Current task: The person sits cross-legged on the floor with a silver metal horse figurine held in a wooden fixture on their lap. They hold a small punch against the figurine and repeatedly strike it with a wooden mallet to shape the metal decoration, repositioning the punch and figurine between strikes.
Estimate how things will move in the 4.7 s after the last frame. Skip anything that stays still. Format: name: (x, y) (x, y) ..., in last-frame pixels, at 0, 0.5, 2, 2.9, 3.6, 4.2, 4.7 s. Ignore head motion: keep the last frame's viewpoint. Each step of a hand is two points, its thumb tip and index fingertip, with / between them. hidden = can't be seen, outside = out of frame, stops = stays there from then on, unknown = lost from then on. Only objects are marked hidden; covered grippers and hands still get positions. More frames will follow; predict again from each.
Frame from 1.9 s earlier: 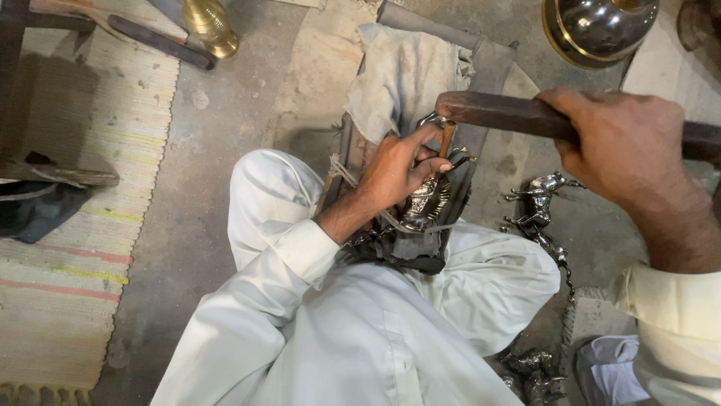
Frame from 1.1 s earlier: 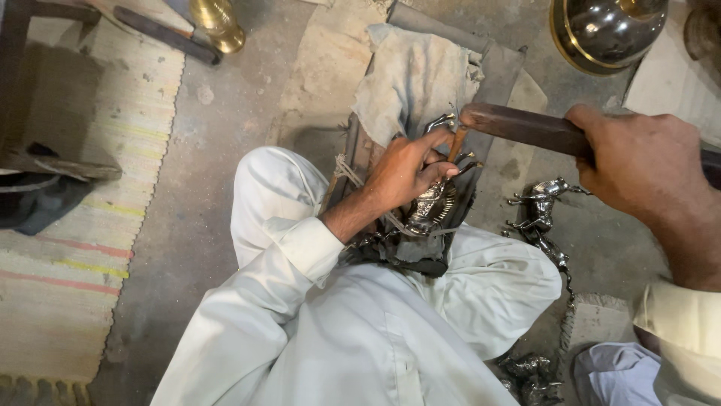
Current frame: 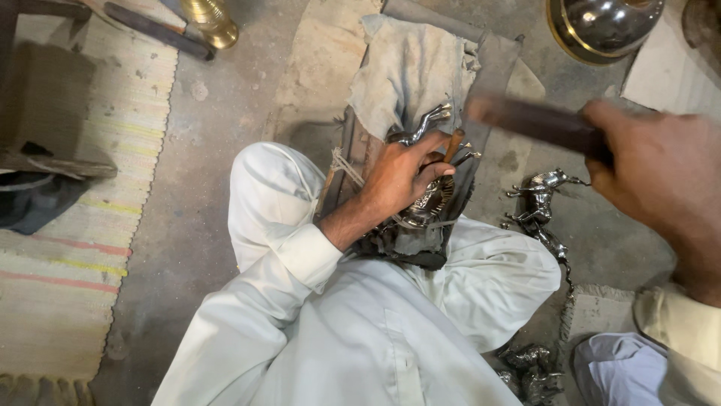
dark wooden mallet stick: (603, 143) (594, 145) (585, 159) (610, 159) (613, 164) (589, 155) (585, 176)
small orange-brown punch: (449, 152) (451, 153) (441, 164) (442, 169) (443, 170) (425, 147) (444, 175)
left hand: (454, 169)/(448, 141) (453, 169)/(449, 140) (445, 178)/(440, 151) (446, 181)/(442, 159) (446, 180)/(445, 159) (435, 165)/(427, 138) (444, 189)/(445, 168)
right hand: (590, 148)/(589, 122) (589, 155)/(589, 121) (569, 176)/(568, 146) (586, 172)/(588, 148) (584, 174)/(591, 152) (575, 176)/(577, 143) (556, 180)/(581, 167)

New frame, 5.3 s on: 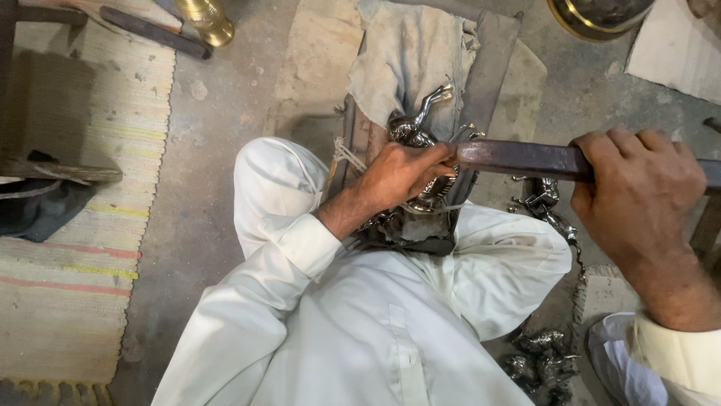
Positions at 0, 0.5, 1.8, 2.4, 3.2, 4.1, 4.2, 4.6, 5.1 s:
dark wooden mallet stick: (591, 164) (604, 161) (616, 172) (599, 175) (592, 183) (592, 180) (590, 182) (595, 176) (597, 183)
left hand: (447, 174)/(452, 150) (446, 174)/(457, 150) (438, 170)/(462, 152) (438, 172)/(464, 151) (444, 169)/(467, 147) (431, 170)/(460, 148) (437, 171)/(462, 149) (444, 173)/(463, 149) (451, 174)/(468, 149)
right hand: (588, 167)/(588, 158) (594, 168)/(600, 157) (592, 172)/(601, 165) (585, 185)/(586, 171) (601, 193)/(599, 177) (602, 193)/(596, 176) (595, 191)/(591, 175) (594, 184)/(594, 169) (595, 187)/(599, 175)

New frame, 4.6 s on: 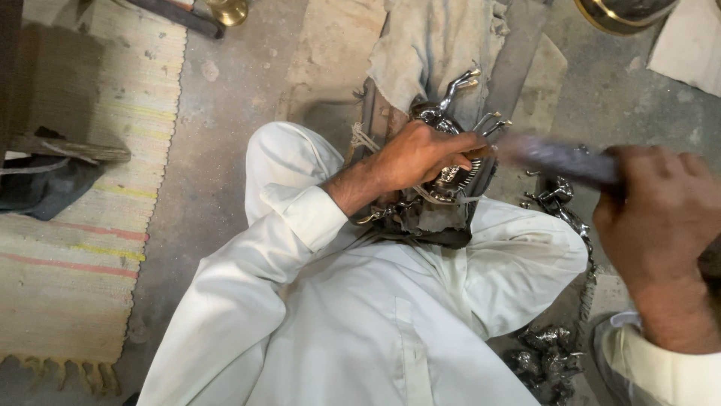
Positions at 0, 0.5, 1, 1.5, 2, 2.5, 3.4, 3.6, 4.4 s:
dark wooden mallet stick: (617, 173) (618, 180) (617, 175) (633, 179) (610, 174) (640, 171) (625, 172) (609, 168) (605, 172)
small orange-brown punch: (475, 155) (477, 156) (474, 150) (462, 156) (465, 156) (472, 155) (459, 155) stops
left hand: (459, 165)/(481, 140) (466, 166)/(486, 141) (455, 156)/(481, 136) (444, 160)/(469, 144) (457, 166)/(472, 145) (456, 163)/(476, 145) (444, 164)/(466, 144) (443, 162)/(468, 143) (444, 159)/(472, 143)
right hand: (615, 181)/(617, 165) (616, 184)/(621, 172) (620, 189)/(622, 174) (600, 180)/(614, 167) (607, 182)/(605, 168) (599, 178)/(611, 164) (614, 186)/(615, 171) (618, 183)/(615, 168) (613, 186)/(608, 167)

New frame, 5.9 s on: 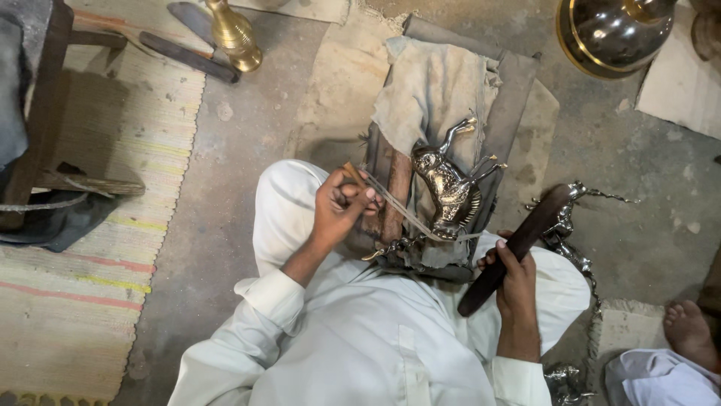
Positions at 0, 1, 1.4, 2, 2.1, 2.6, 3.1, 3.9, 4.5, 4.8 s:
dark wooden mallet stick: (514, 250) (490, 228) (491, 225) (490, 227) (490, 228) (485, 238) (494, 239) (569, 132) (601, 120) (604, 112)
small orange-brown punch: (358, 180) (357, 165) (357, 162) (356, 166) (356, 167) (356, 176) (421, 153) (458, 153) stops
left hand: (371, 190)/(367, 176) (374, 168)/(366, 157) (374, 166)/(365, 153) (373, 169)/(364, 156) (372, 170)/(363, 159) (370, 182)/(364, 169) (431, 169)/(428, 142) (466, 171)/(456, 144) stops
right hand: (497, 238)/(496, 231) (464, 217)/(467, 218) (465, 216)/(469, 217) (462, 220)/(466, 220) (462, 221)/(465, 221) (459, 229)/(459, 230) (472, 237)/(473, 227) (534, 151)/(549, 115) (584, 138)/(582, 105) (589, 138)/(593, 106)

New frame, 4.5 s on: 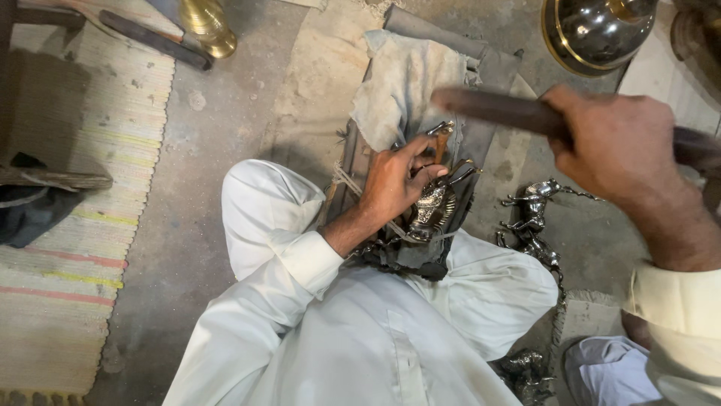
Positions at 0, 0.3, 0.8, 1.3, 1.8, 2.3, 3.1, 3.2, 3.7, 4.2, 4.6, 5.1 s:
dark wooden mallet stick: (575, 124) (578, 116) (576, 131) (576, 146) (564, 149) (552, 156) (569, 173) (565, 163) (586, 163) (563, 188) (560, 200) (533, 191)
small orange-brown punch: (439, 151) (442, 152) (445, 153) (438, 152) (432, 132) (457, 154) (461, 153) (461, 152) (466, 154) (467, 159) (465, 156) (451, 135)
left hand: (445, 170)/(437, 141) (447, 170)/(439, 139) (446, 172)/(440, 142) (444, 166)/(439, 138) (438, 155)/(436, 125) (453, 174)/(464, 143) (452, 172)/(461, 144) (451, 173)/(462, 144) (456, 174)/(470, 145) (458, 176)/(473, 150) (458, 168)/(477, 143) (444, 159)/(452, 129)
right hand: (558, 141)/(558, 108) (562, 141)/(568, 110) (563, 148)/(569, 115) (564, 158)/(567, 133) (538, 168)/(557, 145) (524, 166)/(543, 153) (552, 167)/(570, 160) (549, 171)/(563, 165) (546, 182)/(559, 167) (551, 188)/(564, 182) (547, 208)/(554, 187) (507, 208)/(515, 189)

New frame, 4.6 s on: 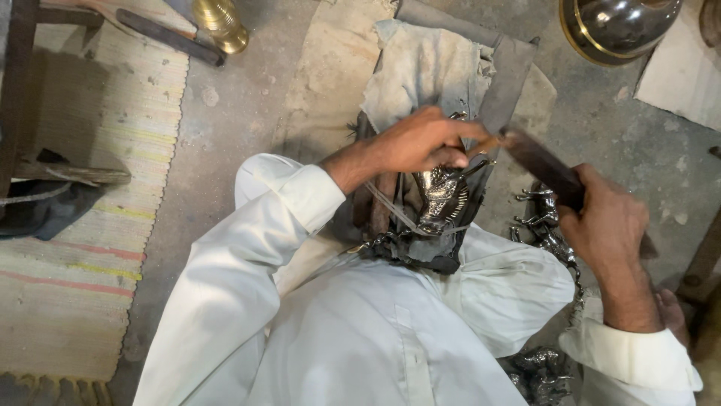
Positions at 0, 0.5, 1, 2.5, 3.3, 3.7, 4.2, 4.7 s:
dark wooden mallet stick: (578, 194) (549, 185) (587, 138) (570, 128) (577, 86) (576, 69) (573, 87) (575, 92)
small orange-brown punch: (479, 149) (464, 128) (465, 127) (440, 120) stops
left hand: (472, 161)/(491, 135) (457, 153)/(465, 122) (461, 152)/(469, 118) (447, 144)/(440, 112) (446, 140)/(437, 105) (447, 141)/(440, 107) stops
right hand: (564, 202)/(571, 180) (522, 202)/(530, 183) (565, 157)/(572, 123) (552, 144)/(560, 122) (555, 96)/(538, 57) (561, 89)/(547, 58) (559, 101)/(550, 68) (556, 108)/(550, 78)

